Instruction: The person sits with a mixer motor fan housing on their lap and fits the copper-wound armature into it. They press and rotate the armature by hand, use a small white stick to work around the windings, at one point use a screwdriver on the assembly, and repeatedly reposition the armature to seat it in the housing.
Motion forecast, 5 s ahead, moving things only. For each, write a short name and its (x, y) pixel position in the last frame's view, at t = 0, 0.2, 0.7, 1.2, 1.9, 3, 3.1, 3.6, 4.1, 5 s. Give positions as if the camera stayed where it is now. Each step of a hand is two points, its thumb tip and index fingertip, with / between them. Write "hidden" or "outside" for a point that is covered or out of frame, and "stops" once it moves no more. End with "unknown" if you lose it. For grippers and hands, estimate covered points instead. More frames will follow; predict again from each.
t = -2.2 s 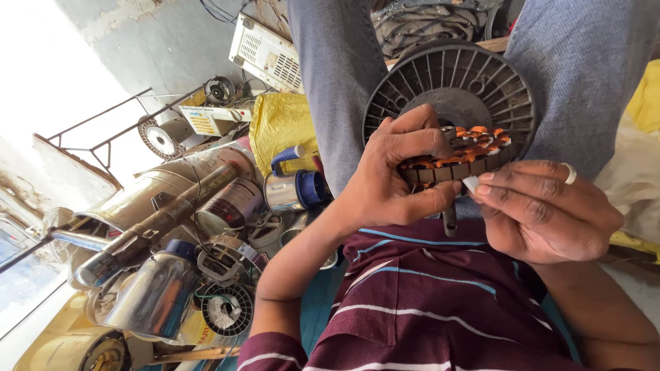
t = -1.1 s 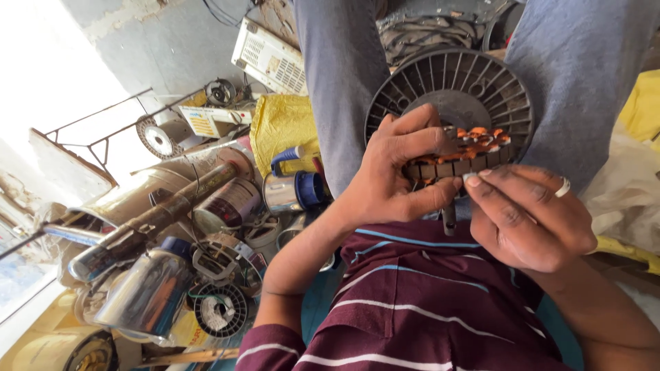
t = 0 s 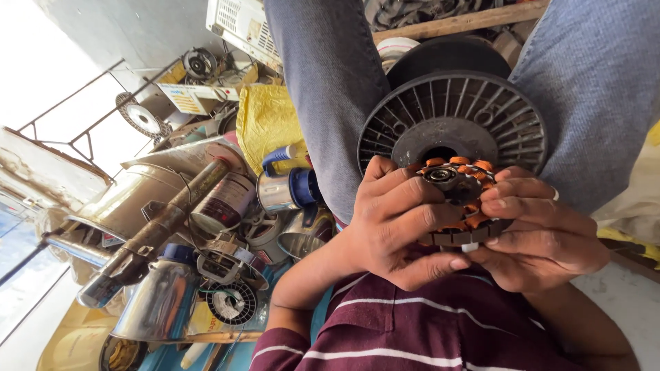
copper-wound motor armature with shaft: (454, 198) (453, 195) (442, 196) (440, 195) (487, 235) (517, 261) (512, 259) (499, 256) (484, 260) (487, 248)
left hand: (465, 267)/(458, 214) (467, 255)/(457, 211) (470, 247)/(453, 213) (473, 245)/(452, 216) (487, 283)/(450, 222) (528, 303)/(518, 233) (526, 299)/(515, 233) (512, 287)/(502, 232) (480, 296)/(483, 274) (490, 307)/(474, 272)
right hand: (469, 254)/(495, 242) (472, 252)/(490, 241) (479, 248)/(508, 239) (477, 243)/(501, 248) outside outside outside outside outside (478, 313)/(525, 290)

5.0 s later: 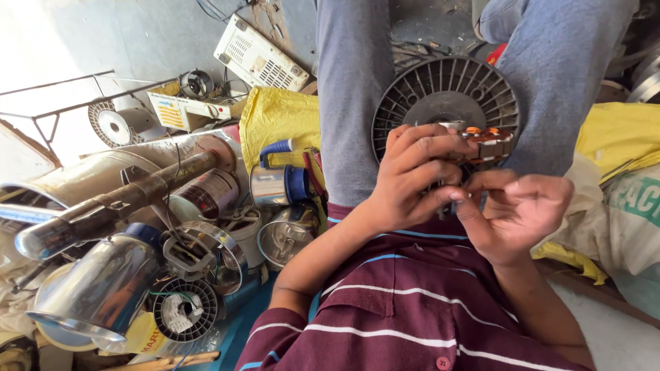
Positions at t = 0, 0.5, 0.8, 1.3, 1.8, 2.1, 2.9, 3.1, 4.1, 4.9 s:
copper-wound motor armature with shaft: (466, 149) (454, 152) (451, 152) (452, 147) (448, 145) (446, 144) (440, 142) stops
small white insulation strip: (467, 194) (481, 178) (477, 179) (473, 175) (464, 166) (462, 166) (454, 159) (454, 155) (456, 161) hidden
left hand: (468, 199)/(456, 177) (454, 179)/(446, 173) (450, 177)/(444, 177) (447, 172)/(448, 164) (439, 169)/(447, 160) (429, 167)/(445, 161) (427, 166)/(446, 155) (429, 163)/(445, 153) (445, 163)/(429, 114) (444, 171)/(428, 156)
right hand: (462, 193)/(491, 179) (482, 174)/(495, 178) (476, 185)/(492, 181) (474, 172)/(486, 174) (477, 160)/(471, 166) (463, 160)/(470, 163) (457, 155)/(464, 153) (458, 154)/(461, 152) (457, 163)/(469, 162) (456, 180)/(474, 163)

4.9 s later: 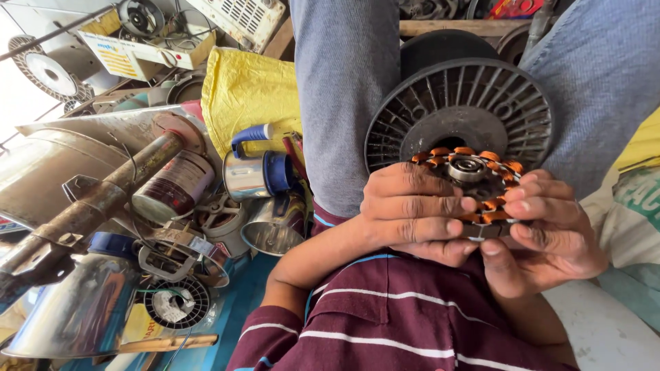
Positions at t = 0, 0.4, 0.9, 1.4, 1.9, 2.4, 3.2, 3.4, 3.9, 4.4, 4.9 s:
copper-wound motor armature with shaft: (467, 190) (471, 191) (538, 236) (553, 235) (553, 233) (539, 230) (514, 223) (509, 223) (504, 224) (513, 216) (509, 211)
small white insulation strip: hidden hidden hidden hidden hidden hidden (489, 266) (492, 249) (514, 245) (518, 229) (514, 225)
left hand: (474, 235)/(457, 223) (475, 236)/(460, 229) (517, 243)/(553, 210) (529, 267)/(556, 233) (539, 264)/(553, 232) (525, 275)/(520, 245) (493, 294)/(478, 255) (498, 297)/(485, 260) (486, 252)/(474, 245) (492, 246)/(502, 207) (489, 242)/(503, 206)
right hand: (487, 244)/(516, 232) (487, 245)/(518, 237) outside (620, 149)/(637, 143) (631, 144)/(625, 155) outside (476, 282)/(489, 261) (486, 250)/(501, 236) (510, 245)/(528, 259) (527, 229)/(529, 236) (535, 222)/(531, 233)

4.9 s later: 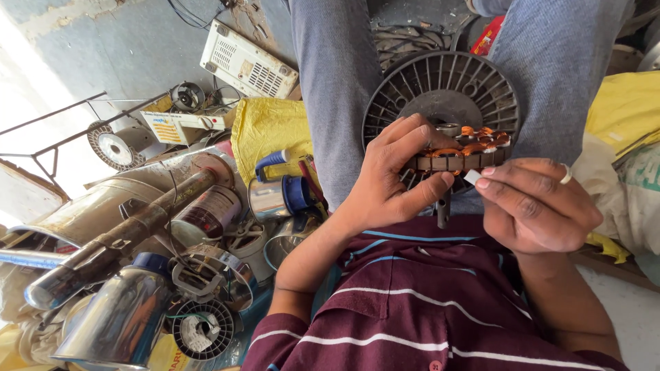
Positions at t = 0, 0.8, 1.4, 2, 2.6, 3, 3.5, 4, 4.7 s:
copper-wound motor armature with shaft: (455, 154) (448, 151) (442, 146) (427, 150) (429, 141) (432, 141) (465, 146) (467, 158) (451, 156)
small white insulation strip: (472, 176) (463, 175) (456, 165) (442, 179) hidden hidden hidden hidden hidden
left hand: (446, 183)/(449, 150) (445, 178)/(442, 150) (443, 173)/(435, 146) (441, 177)/(428, 141) (436, 167)/(430, 143) (444, 166)/(404, 123) (467, 192)/(454, 124) (469, 192)/(464, 142) (474, 206)/(461, 185)
right hand: (490, 172)/(485, 177) (469, 167)/(473, 173) (467, 152)/(471, 158) (454, 184)/(488, 148) (457, 182)/(519, 154) (621, 127)/(653, 93) (598, 140)/(610, 132) (597, 145)/(616, 139) (453, 184)/(495, 200)

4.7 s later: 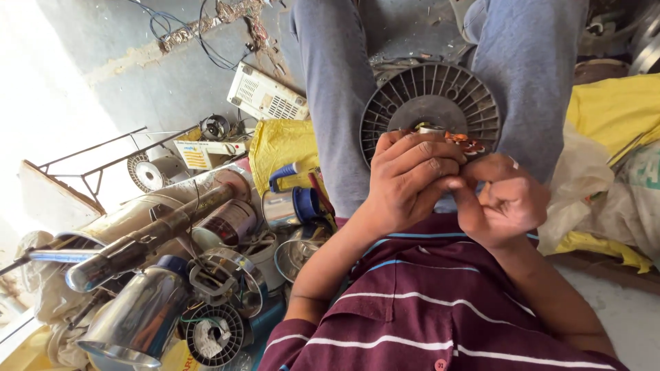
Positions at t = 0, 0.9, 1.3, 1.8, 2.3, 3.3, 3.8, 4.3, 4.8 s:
copper-wound motor armature with shaft: (445, 144) (452, 144) (452, 144) (449, 144) (447, 144) (451, 138) (437, 127) (432, 126) (439, 132)
small white insulation strip: hidden (465, 171) (465, 168) (460, 161) (458, 160) (462, 161) (453, 155) (448, 153) hidden
left hand: (469, 187)/(456, 170) (443, 173)/(449, 163) (440, 171)/(454, 161) (436, 174)/(451, 160) (433, 170)/(450, 159) (458, 172)/(451, 128) (454, 160)/(402, 106) (447, 159)/(407, 109) (445, 166)/(420, 115)
right hand: (453, 175)/(490, 186) (473, 169)/(473, 175) (468, 167)/(475, 170) (466, 160)/(470, 162) (461, 160)/(466, 161) (471, 162)/(488, 152) (459, 172)/(471, 165) (454, 173)/(469, 164) (457, 167)/(479, 165)

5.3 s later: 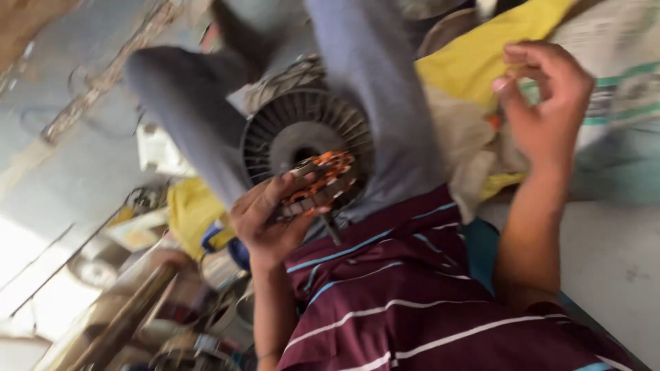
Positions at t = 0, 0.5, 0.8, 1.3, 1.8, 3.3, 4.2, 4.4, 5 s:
copper-wound motor armature with shaft: (318, 187) (323, 174) (315, 171) (320, 169) (318, 167) (300, 184) (303, 182) (299, 182) (296, 182)
small white insulation strip: hidden hidden hidden hidden hidden (342, 214) (328, 212) (325, 212) (320, 192)
left hand: (326, 207)/(289, 176) (326, 195)/(298, 174) (313, 184)/(293, 166) (329, 191)/(300, 168) (331, 194)/(308, 169) (329, 242)/(306, 214) (330, 233)/(313, 216) (320, 224)/(303, 206) (304, 199)/(295, 198)
right hand: (499, 78)/(511, 46) (490, 114)/(494, 101) (493, 110)/(496, 105) (492, 117)/(491, 105) (485, 116)/(490, 101) (358, 219)/(351, 208) (322, 223)/(346, 216) (326, 203)/(342, 210) (326, 186)/(325, 192)

